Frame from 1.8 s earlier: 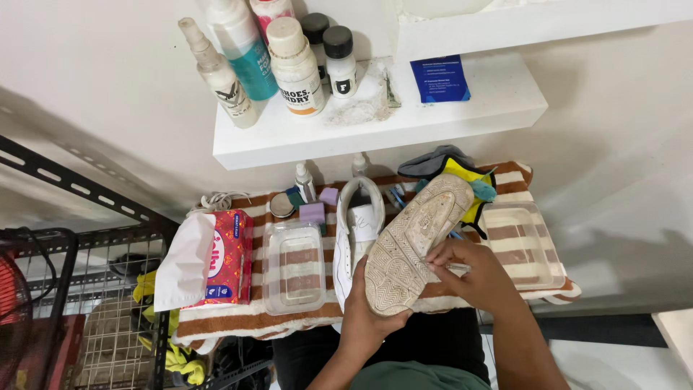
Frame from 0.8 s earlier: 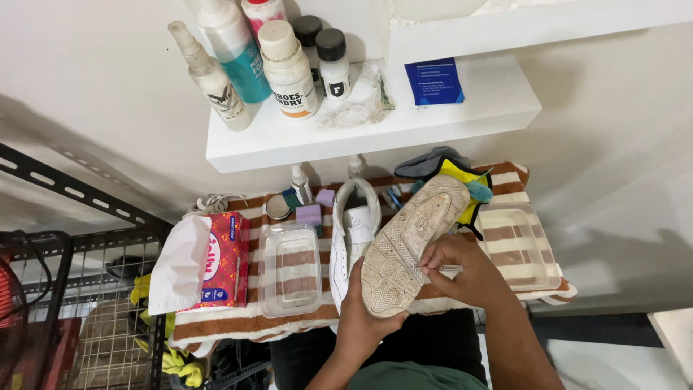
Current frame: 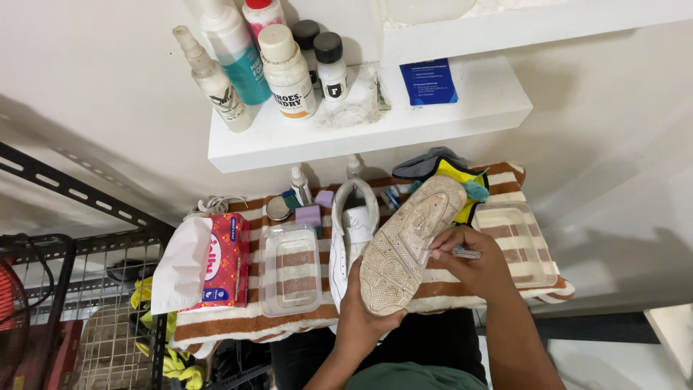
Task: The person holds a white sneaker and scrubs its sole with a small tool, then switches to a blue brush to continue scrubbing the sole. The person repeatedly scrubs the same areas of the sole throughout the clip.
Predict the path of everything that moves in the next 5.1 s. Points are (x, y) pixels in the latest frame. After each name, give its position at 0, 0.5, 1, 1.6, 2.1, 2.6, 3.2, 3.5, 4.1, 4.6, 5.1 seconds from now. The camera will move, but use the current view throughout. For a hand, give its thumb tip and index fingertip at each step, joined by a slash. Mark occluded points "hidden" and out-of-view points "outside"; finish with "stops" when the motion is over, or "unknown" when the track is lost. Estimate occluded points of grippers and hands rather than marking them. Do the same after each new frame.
small metal pick tool: (458, 252) (456, 236) (449, 226) (444, 230) (450, 216) (447, 232) (444, 219) (444, 217) (456, 216) (448, 220) (448, 217)
right hand: (436, 261)/(444, 261) (439, 243)/(446, 241) (433, 232)/(440, 233) (430, 236)/(445, 243) (433, 219)/(441, 225) (426, 238)/(444, 243) (429, 225)/(437, 230) (429, 229)/(441, 231) (436, 223)/(446, 226) (429, 227)/(440, 230) (428, 227)/(437, 228)

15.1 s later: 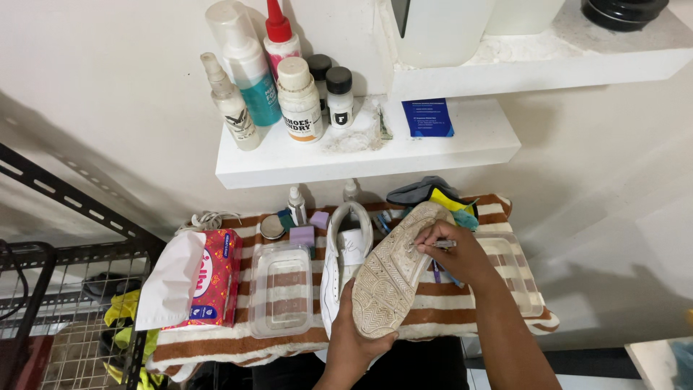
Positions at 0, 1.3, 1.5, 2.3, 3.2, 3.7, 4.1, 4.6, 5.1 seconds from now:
white sneaker with dirty sole: (397, 270) (398, 269) (398, 269) (416, 281) (436, 278) (429, 289) (427, 287) (423, 290) (421, 289)
small metal pick tool: (439, 244) (492, 252) (486, 255) hidden hidden hidden hidden hidden hidden
left hand: (396, 340)/(356, 283) (396, 342)/(353, 283) (397, 342)/(354, 283) (400, 369)/(373, 307) (370, 342)/(376, 313) (372, 338)/(370, 316) (385, 286)/(364, 254) (360, 256)/(357, 247) (364, 250)/(347, 236)
right hand: (420, 255)/(429, 254) (469, 251)/(479, 255) (474, 267)/(469, 261) (429, 296)/(441, 265) (453, 303)/(456, 262) (445, 311)/(450, 268) (444, 311)/(447, 266) (439, 315)/(444, 268) (437, 313)/(440, 265)

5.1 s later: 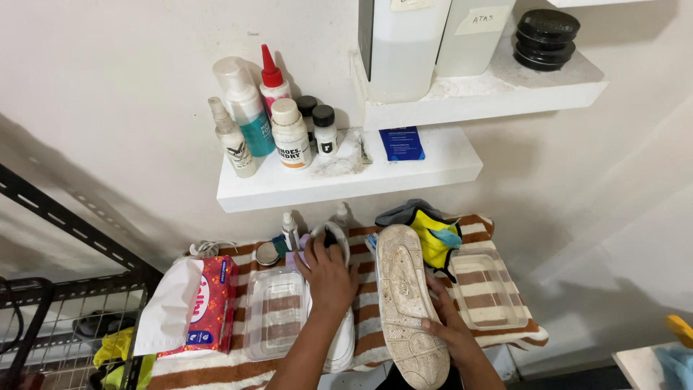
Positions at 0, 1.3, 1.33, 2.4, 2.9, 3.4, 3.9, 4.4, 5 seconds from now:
white sneaker with dirty sole: (409, 305) (379, 316) (378, 317) (379, 305) (377, 307) (387, 288) (385, 292) (389, 285) (395, 287)
blue long-handled brush: hidden hidden hidden (483, 268) (489, 297) (486, 296) (476, 299) (486, 291) (501, 279)
left hand: (354, 271)/(337, 258) (384, 358)/(381, 332) (384, 358)/(380, 330) (374, 329)/(385, 316) (354, 334)/(374, 319) (374, 322)/(393, 309) (354, 318)/(395, 304) (359, 313)/(405, 299) (359, 316)/(401, 306)
right hand: (424, 326)/(426, 282) (403, 251)/(395, 241) (403, 258)/(396, 250) (476, 258)/(467, 244) (497, 308)/(487, 294) (486, 307)/(488, 296) (484, 311)/(480, 303) (484, 299)/(492, 319) (465, 283)/(463, 291)

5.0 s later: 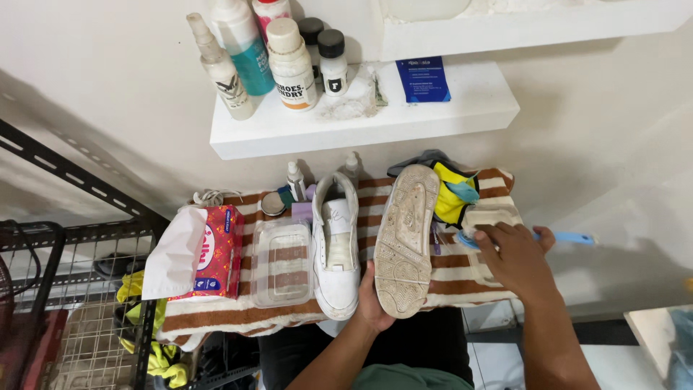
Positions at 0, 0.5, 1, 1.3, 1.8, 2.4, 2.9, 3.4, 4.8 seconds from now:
white sneaker with dirty sole: (406, 241) (388, 246) (385, 244) (385, 240) (389, 239) stops
small metal pick tool: hidden hidden hidden hidden hidden (432, 235) (409, 262) (418, 256) (419, 262)
blue long-handled brush: (525, 237) (509, 268) (453, 286) (422, 295) stops
left hand: (367, 268)/(411, 259) (379, 298)/(399, 272) (377, 291)/(400, 271) (381, 286)/(400, 261) (383, 290)/(399, 265) (386, 285)/(402, 268) (389, 287)/(397, 267) stops
right hand: (482, 239)/(478, 246) (472, 233)/(476, 251) (430, 228)/(427, 221) (411, 219)/(411, 206) (417, 198)/(412, 201) (411, 249)/(414, 245) (394, 269)/(396, 268) (400, 268)/(406, 268) (400, 270)/(406, 270)

